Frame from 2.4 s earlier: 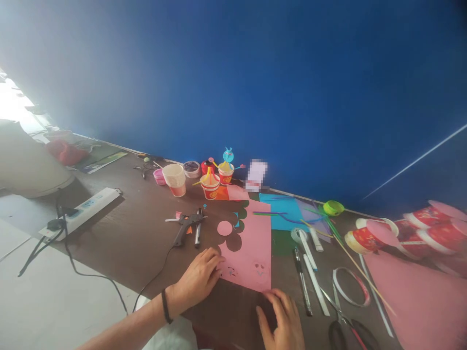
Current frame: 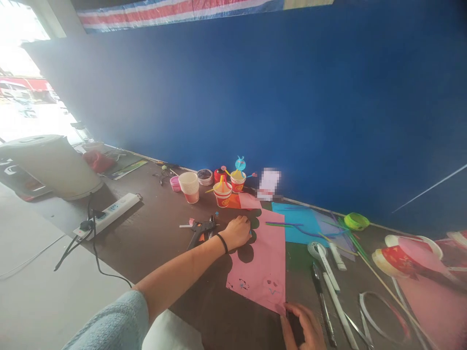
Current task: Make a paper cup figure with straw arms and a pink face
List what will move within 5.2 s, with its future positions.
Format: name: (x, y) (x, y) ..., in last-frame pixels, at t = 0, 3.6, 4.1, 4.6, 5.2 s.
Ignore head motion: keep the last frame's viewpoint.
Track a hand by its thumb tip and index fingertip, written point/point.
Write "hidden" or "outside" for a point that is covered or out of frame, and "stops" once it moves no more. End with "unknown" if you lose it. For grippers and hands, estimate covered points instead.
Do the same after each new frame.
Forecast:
small pink paper scrap: (250, 201) (243, 217) (247, 214) stops
left hand: (250, 235)/(248, 230) (230, 222)/(233, 221) (235, 223)/(238, 220) (237, 217)/(239, 217) (243, 227)/(242, 227)

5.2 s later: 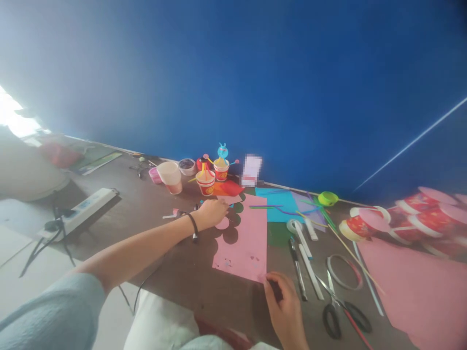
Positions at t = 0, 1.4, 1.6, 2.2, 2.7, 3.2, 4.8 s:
left hand: (226, 213)/(225, 214) (246, 292)/(245, 280) (247, 294)/(245, 280) (245, 294)/(246, 280) (245, 300)/(252, 283) (258, 256)/(256, 223) unknown
right hand: (268, 282)/(266, 279) (259, 288)/(261, 277) (258, 288)/(260, 277) (261, 286)/(262, 278) (266, 285)/(265, 278) (280, 267)/(282, 252) (281, 206)/(284, 204)

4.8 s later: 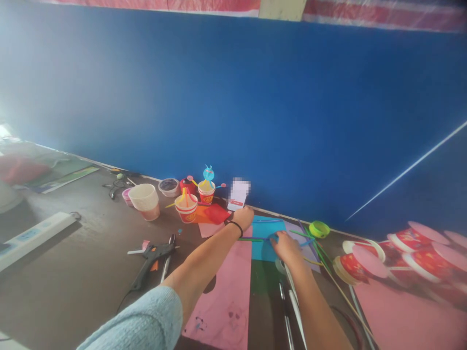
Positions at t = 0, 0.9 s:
bunch of green and blue straws: (271, 239) (283, 255)
right hand: (272, 238)/(275, 235) (289, 235)/(292, 229)

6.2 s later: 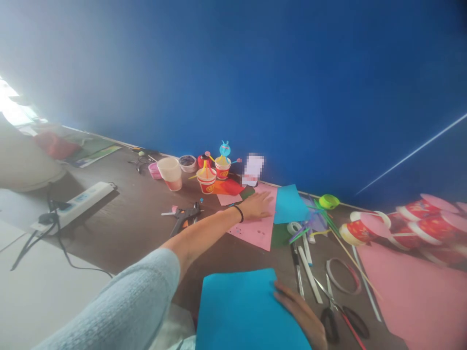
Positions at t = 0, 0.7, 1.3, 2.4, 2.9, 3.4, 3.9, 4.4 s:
blue paper sheet: (247, 313) (246, 283) (240, 270) (238, 275) stops
left hand: (273, 216)/(274, 198) (232, 338)/(250, 298) (230, 297)/(225, 296) (225, 303)/(218, 301) (224, 301)/(217, 300) (238, 323)/(235, 320) (238, 314)/(232, 307) (236, 314)/(239, 312)
right hand: (288, 314)/(276, 293) (283, 311)/(267, 283) (263, 307)/(266, 317) (262, 316)/(266, 323) (264, 319)/(267, 325) (265, 320)/(266, 325) (266, 320)/(267, 325) (269, 321)/(268, 311)

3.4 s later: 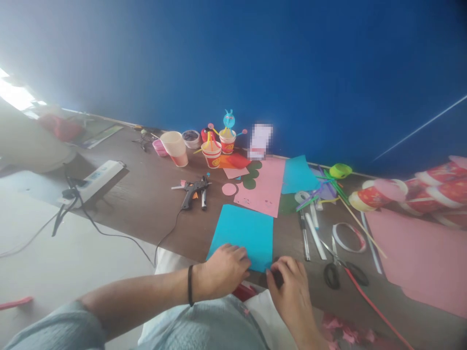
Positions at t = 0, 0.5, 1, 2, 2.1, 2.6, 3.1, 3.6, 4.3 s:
red straw: (372, 306) (372, 306) (372, 306) (372, 306) (372, 306) (372, 306) (372, 306) (369, 269) (367, 244)
left hand: (246, 272)/(244, 271) (246, 266)/(241, 261) (244, 266)/(247, 265) (211, 253)/(223, 252) (212, 254)/(220, 241) (213, 255)/(229, 253) (246, 270)/(257, 252) (251, 275)/(263, 262) (251, 272)/(257, 262)
right hand: (271, 271)/(272, 274) (271, 270)/(272, 274) (274, 271)/(274, 264) (270, 290)/(264, 274) (270, 290)/(265, 275) (293, 276)/(290, 269) (336, 272)/(353, 269) (351, 268)/(350, 265) (381, 260)/(385, 265)

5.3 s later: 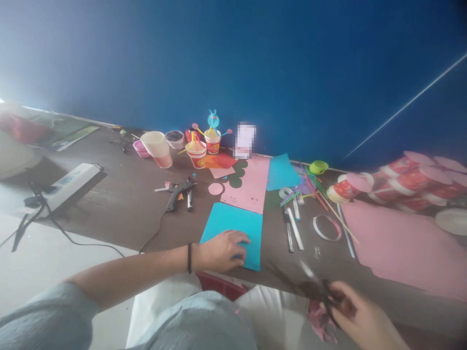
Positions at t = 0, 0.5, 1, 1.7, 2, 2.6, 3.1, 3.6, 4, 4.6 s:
black-handled scissors: (295, 268) (279, 282) (277, 281) (278, 288) (278, 292) (280, 294) (280, 295) (278, 293) (273, 287) (263, 283)
left hand: (244, 263)/(242, 262) (243, 263)/(242, 262) (241, 261)/(239, 260) (255, 268)/(270, 252) stops

